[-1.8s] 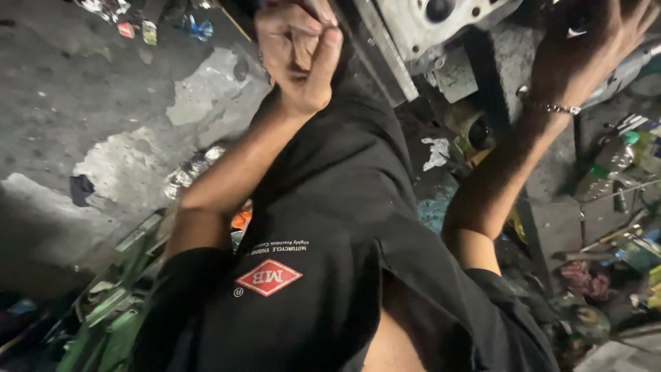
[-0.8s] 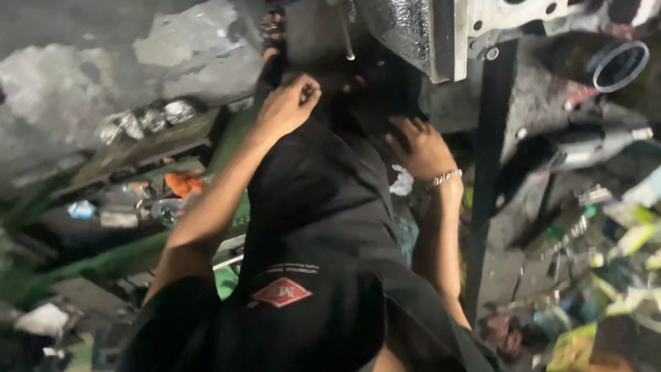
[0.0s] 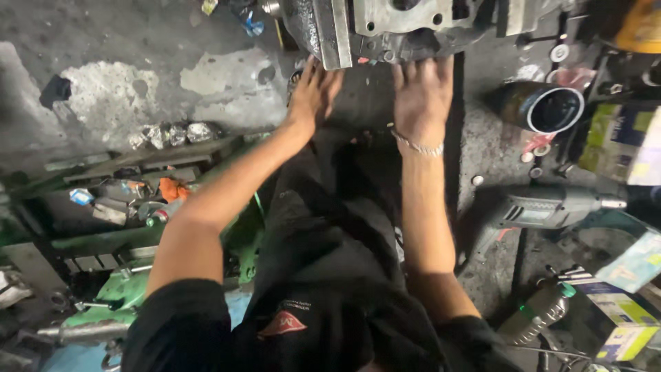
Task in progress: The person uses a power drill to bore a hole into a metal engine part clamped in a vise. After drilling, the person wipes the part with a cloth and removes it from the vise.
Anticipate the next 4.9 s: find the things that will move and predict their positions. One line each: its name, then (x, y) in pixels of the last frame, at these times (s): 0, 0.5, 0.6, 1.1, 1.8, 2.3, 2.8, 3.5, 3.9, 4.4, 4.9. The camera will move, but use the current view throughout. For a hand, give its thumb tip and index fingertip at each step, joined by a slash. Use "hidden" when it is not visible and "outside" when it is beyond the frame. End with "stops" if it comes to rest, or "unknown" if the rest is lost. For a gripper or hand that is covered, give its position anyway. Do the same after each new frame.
finned metal cylinder head: (411, 14) outside outside (423, 31) (372, 208) (367, 225) (354, 239) (349, 257) (347, 247) (333, 252) (321, 258)
steel vise handle rod: (278, 27) (278, 27) outside (303, 79) (302, 67) stops
left hand: (325, 104)/(340, 72) (255, 92)/(264, 83) outside (307, 74)/(337, 118) (337, 186)/(442, 116) (341, 199)/(403, 137) (330, 237)/(366, 134) (313, 265)/(349, 151) (285, 204)/(321, 121) (316, 138)/(347, 147) (273, 218)/(316, 165)
right hand: (429, 68)/(440, 36) (418, 40)/(428, 16) (420, 32)/(424, 9) (421, 82)/(429, 57) (370, 226)/(372, 201) (348, 237)/(346, 213) (338, 235)/(332, 212) (337, 253)/(327, 232) (363, 276)/(353, 252) (340, 261)/(347, 259) (341, 252)/(350, 250)

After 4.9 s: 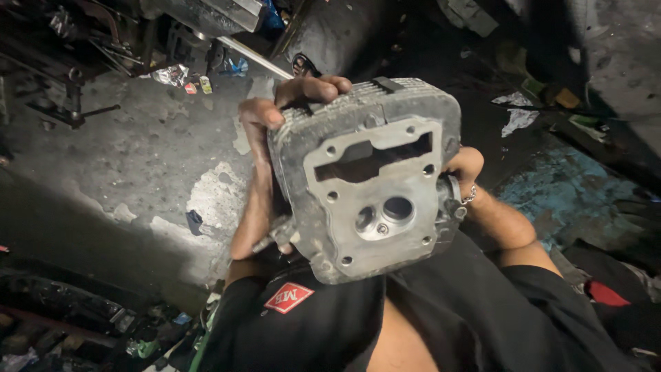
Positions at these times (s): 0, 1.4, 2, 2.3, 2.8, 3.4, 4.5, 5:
finned metal cylinder head: (367, 178) (396, 150) outside outside outside outside outside outside
left hand: (298, 180)/(281, 111) (401, 207)/(373, 93) (239, 112)/(215, 98) (252, 131)/(229, 118) (267, 121)/(260, 100) (323, 70)/(337, 65) outside outside
right hand: (413, 163)/(422, 155) (397, 121)/(383, 107) (465, 12)/outside outside outside outside outside outside

